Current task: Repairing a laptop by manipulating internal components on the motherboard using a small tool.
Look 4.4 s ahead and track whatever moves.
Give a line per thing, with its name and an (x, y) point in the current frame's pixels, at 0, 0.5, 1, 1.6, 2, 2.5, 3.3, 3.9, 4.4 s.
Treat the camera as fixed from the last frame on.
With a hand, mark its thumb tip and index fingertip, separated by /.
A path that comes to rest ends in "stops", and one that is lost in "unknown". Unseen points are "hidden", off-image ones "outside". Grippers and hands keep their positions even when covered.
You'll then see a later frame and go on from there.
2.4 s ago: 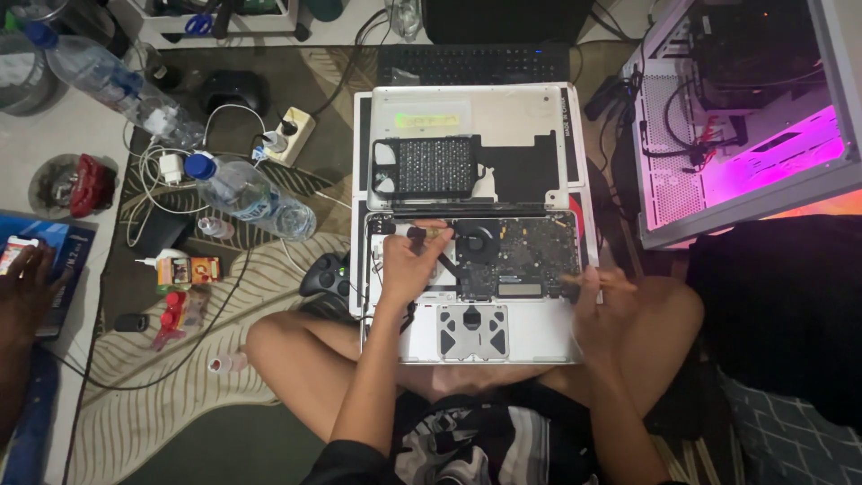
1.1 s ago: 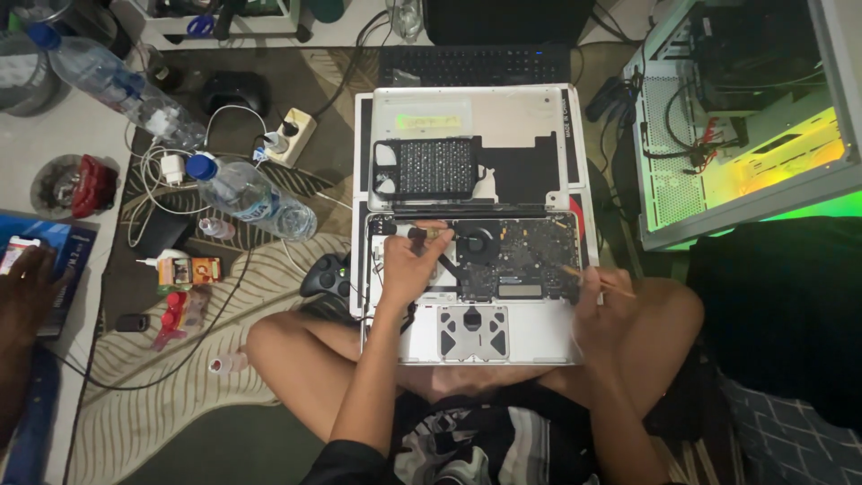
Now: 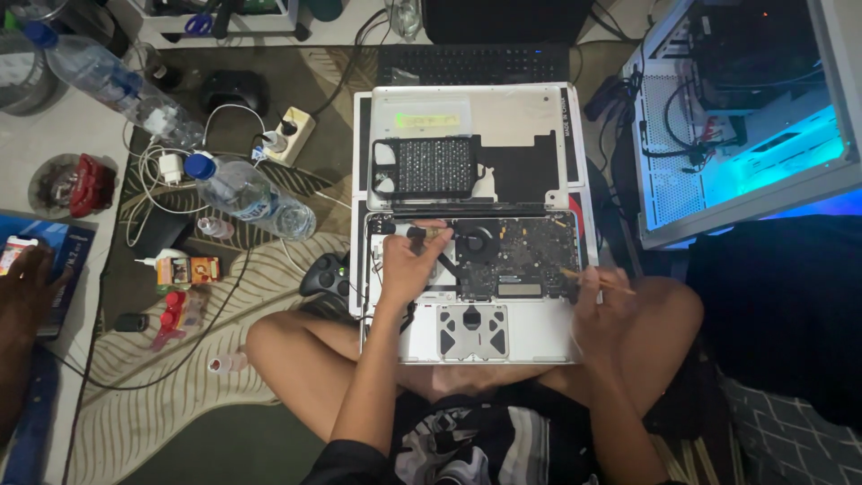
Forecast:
small orange-handled brush: (597, 282) (597, 281) (599, 283) (597, 281) (597, 283) (598, 286) (601, 282) (596, 272) (589, 263)
left hand: (450, 233)/(447, 236) (450, 235)/(448, 236) (448, 235)/(446, 237) (451, 233)/(450, 237) (450, 233)/(448, 242) (451, 232)/(446, 250) (459, 244)/(455, 236) (496, 257)/(494, 248) (496, 260)/(496, 252)
right hand: (594, 265)/(583, 282) (594, 268)/(584, 286) (593, 269)/(582, 285) (595, 267)/(584, 281) (594, 270)/(582, 287) (594, 272)/(584, 287) (601, 269)/(593, 283) (586, 256)/(587, 273) (575, 249)/(577, 268)

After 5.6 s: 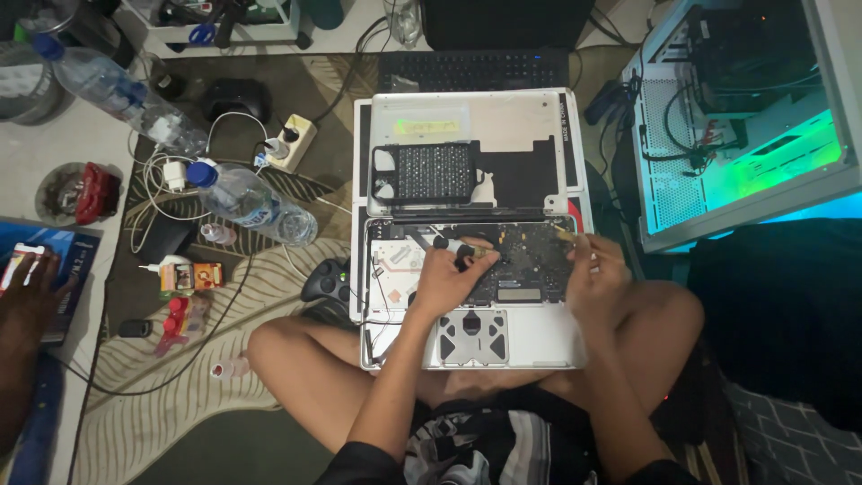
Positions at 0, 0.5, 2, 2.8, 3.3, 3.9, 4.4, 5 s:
small orange-handled brush: (585, 245) (582, 243) (548, 263) (552, 267) stops
left hand: (493, 267)/(491, 259) (492, 263)/(493, 255) (475, 240)/(476, 236) stops
right hand: (580, 236)/(572, 250) (570, 234)/(563, 240) (535, 258)/(529, 270) (541, 258)/(534, 277) (545, 258)/(536, 274) stops

